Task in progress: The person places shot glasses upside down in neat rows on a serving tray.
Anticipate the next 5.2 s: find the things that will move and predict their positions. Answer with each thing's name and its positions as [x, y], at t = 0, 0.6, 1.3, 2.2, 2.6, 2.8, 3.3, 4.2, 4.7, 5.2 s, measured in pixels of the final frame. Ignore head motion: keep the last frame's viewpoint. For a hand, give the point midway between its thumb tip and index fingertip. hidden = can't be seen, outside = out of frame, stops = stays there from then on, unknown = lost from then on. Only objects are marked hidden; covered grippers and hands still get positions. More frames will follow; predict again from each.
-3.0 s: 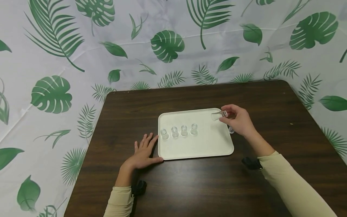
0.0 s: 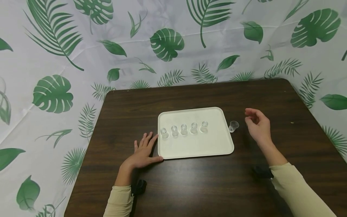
clear shot glass: [233, 126] [233, 126] [233, 127] [235, 125] [236, 120] [235, 116] [225, 117] [216, 123] stops
right hand: [247, 114] [236, 127] [233, 129] [235, 127] [237, 122] [236, 119] [227, 117] [215, 122] stops

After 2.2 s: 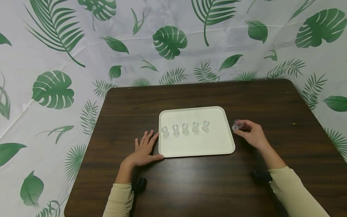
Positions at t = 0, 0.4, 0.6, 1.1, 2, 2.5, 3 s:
clear shot glass: [237, 125] [238, 120] [237, 116] [227, 117] [218, 123] stops
right hand: [237, 127] [239, 122] [238, 119] [229, 117] [217, 121] [214, 123] [214, 123]

